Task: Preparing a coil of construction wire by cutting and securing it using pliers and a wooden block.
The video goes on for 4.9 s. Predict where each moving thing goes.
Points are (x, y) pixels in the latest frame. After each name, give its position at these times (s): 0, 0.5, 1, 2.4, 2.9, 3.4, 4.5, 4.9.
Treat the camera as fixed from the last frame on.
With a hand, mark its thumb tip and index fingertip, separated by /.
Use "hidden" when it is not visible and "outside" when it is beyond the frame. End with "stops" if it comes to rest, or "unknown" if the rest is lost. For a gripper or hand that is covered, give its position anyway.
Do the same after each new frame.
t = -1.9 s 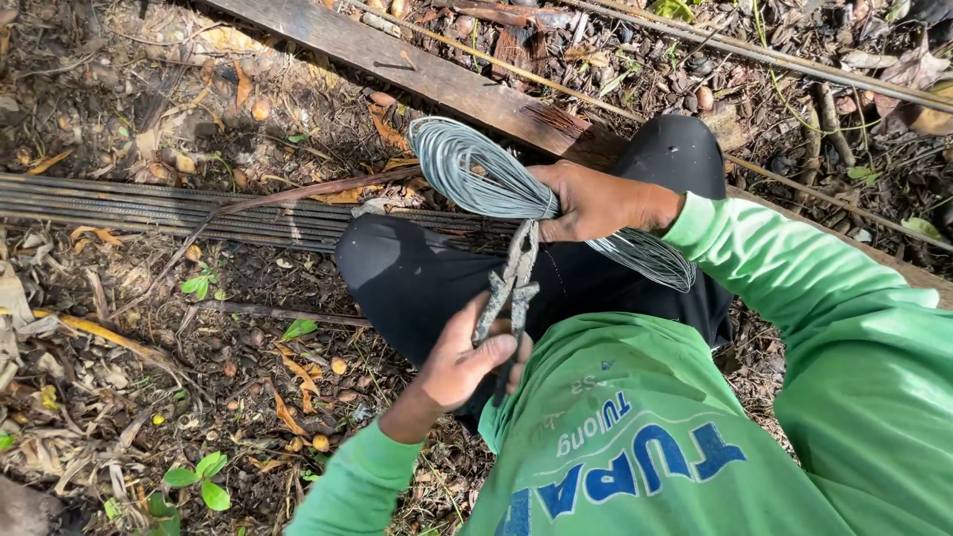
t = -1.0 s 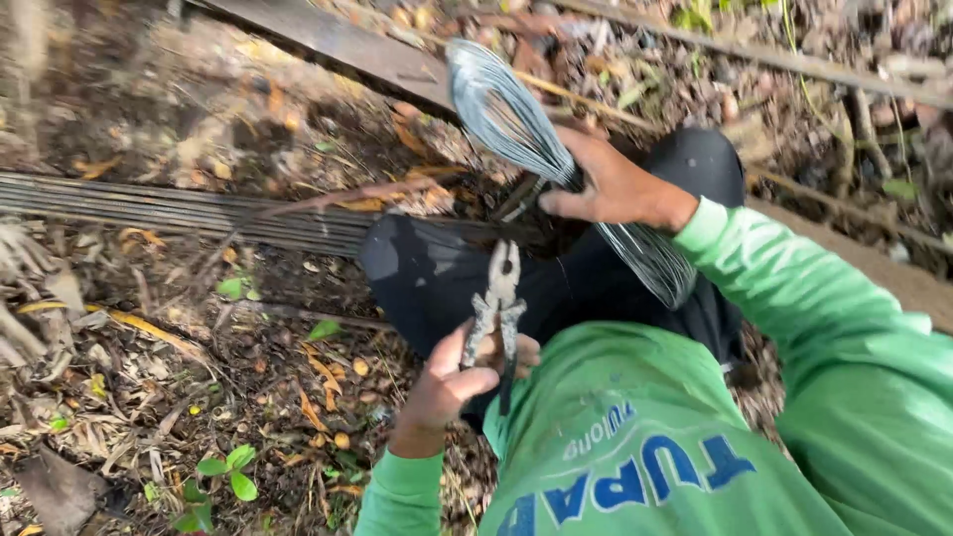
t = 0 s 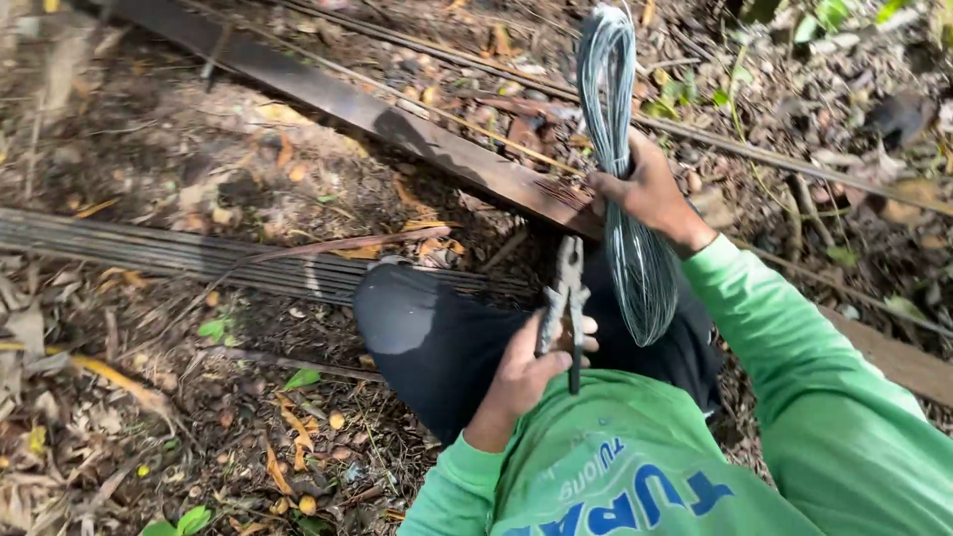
coil of grey wire: (619, 179) (605, 204) (613, 215) hidden hidden (683, 233) (680, 250) (667, 257)
metal pliers: (566, 302) (544, 178) (560, 213) (556, 237) (626, 198) (686, 175) (493, 267) (493, 267)
left hand: (566, 358)/(582, 306) (579, 231)/(542, 198) (580, 215)/(565, 196) (574, 258)/(544, 221) (620, 227)/(619, 189) (674, 212)/(666, 163) (625, 245)/(608, 187) (666, 307)/(669, 215)
right hand: (590, 178)/(594, 139) (578, 223)/(575, 189) (592, 235)/(577, 194) unknown

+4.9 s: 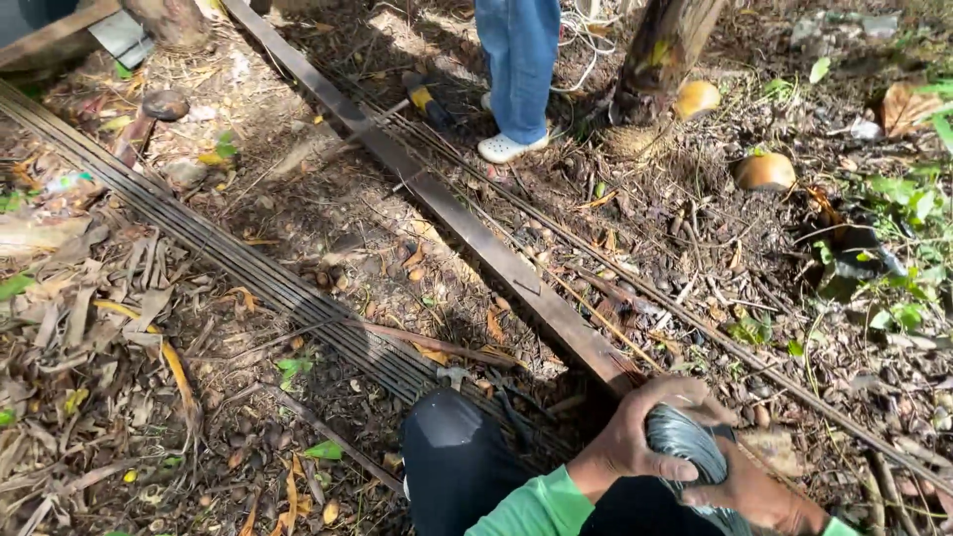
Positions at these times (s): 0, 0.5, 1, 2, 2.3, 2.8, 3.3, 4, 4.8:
coil of grey wire: (692, 459) (686, 463) (680, 469) (683, 475) (679, 472) (690, 481) (698, 493) (706, 489) (697, 497)
left hand: (690, 467)/(702, 394) (696, 472)/(684, 448) (700, 505)/(694, 487) (647, 418)/(637, 356) (661, 402)/(656, 393) (667, 409)/(661, 400) (673, 424)/(664, 411) (701, 439)/(701, 448) (422, 471)/(412, 471)
right hand: (678, 496)/(688, 447) (671, 496)/(685, 433) (680, 480)/(680, 436) (644, 492)/(648, 484) (642, 484)/(650, 485) (650, 476)/(667, 459) (661, 483)/(671, 471) (692, 512)/(691, 504) (652, 481)/(670, 487)

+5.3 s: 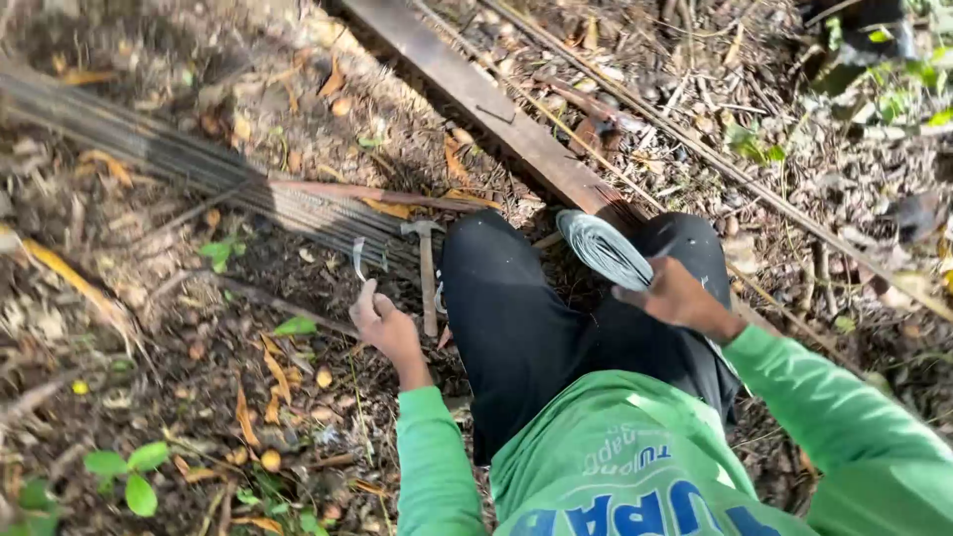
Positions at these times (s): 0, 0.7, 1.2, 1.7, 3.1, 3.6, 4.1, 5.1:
coil of grey wire: (648, 280) (593, 271) (624, 266) (596, 249) (598, 259) (620, 227) (593, 220) (627, 196)
short piece of tie wire: (359, 261) hidden hidden (597, 266) (572, 242) hidden hidden hidden
left hand: (383, 292)/(378, 282) (581, 252)/(583, 237) (547, 260)/(543, 244) (598, 283)/(583, 299) (574, 256)/(561, 264) (586, 216)/(570, 225) (589, 236)/(571, 249) (644, 214)/(624, 223)
right hand: (616, 296)/(615, 277) (571, 303)/(572, 242) (598, 300)/(577, 217) (562, 264)/(566, 205) (555, 265)/(552, 213) (567, 219)/(568, 188) (563, 203)/(540, 178) (575, 145)/(587, 132)

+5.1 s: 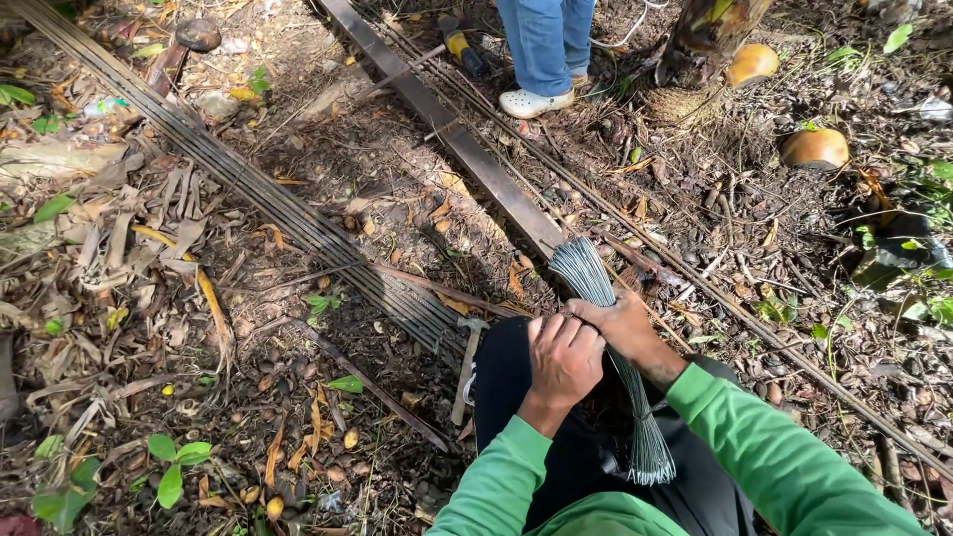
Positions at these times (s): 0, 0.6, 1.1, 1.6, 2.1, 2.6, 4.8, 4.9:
coil of grey wire: (616, 354) (615, 364) (617, 360) (626, 387) (604, 393) (603, 398) hidden (927, 502)
left hand: (602, 333)/(589, 340) (585, 337)/(592, 349) (600, 347)/(593, 320) (608, 349)/(591, 351) (587, 365)/(588, 376) (580, 365)/(579, 380) (491, 435)/(477, 426) (519, 415)/(499, 413)
right hand: (574, 305)/(589, 307) (570, 309)/(584, 311) (573, 290)/(577, 302) (580, 303)/(583, 308) (595, 351)/(579, 367) (658, 444)/(643, 449) unknown

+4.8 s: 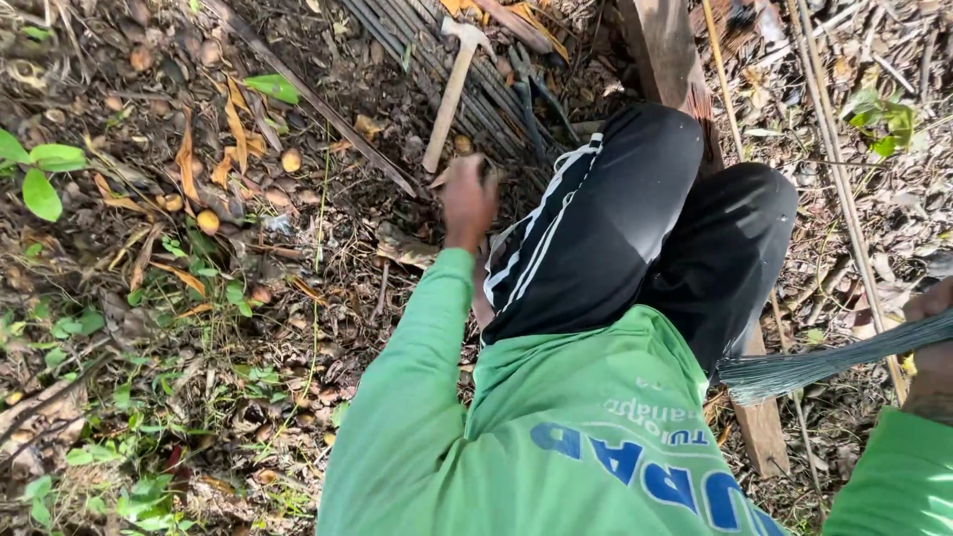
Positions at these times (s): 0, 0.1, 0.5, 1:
coil of grey wire: hidden (886, 340) (948, 290) outside
metal pliers: (533, 92) (533, 92) (526, 121) (516, 117)
left hand: (492, 174)/(476, 158) (531, 156)/(506, 145) (550, 153)/(508, 127) (492, 163)/(493, 161)

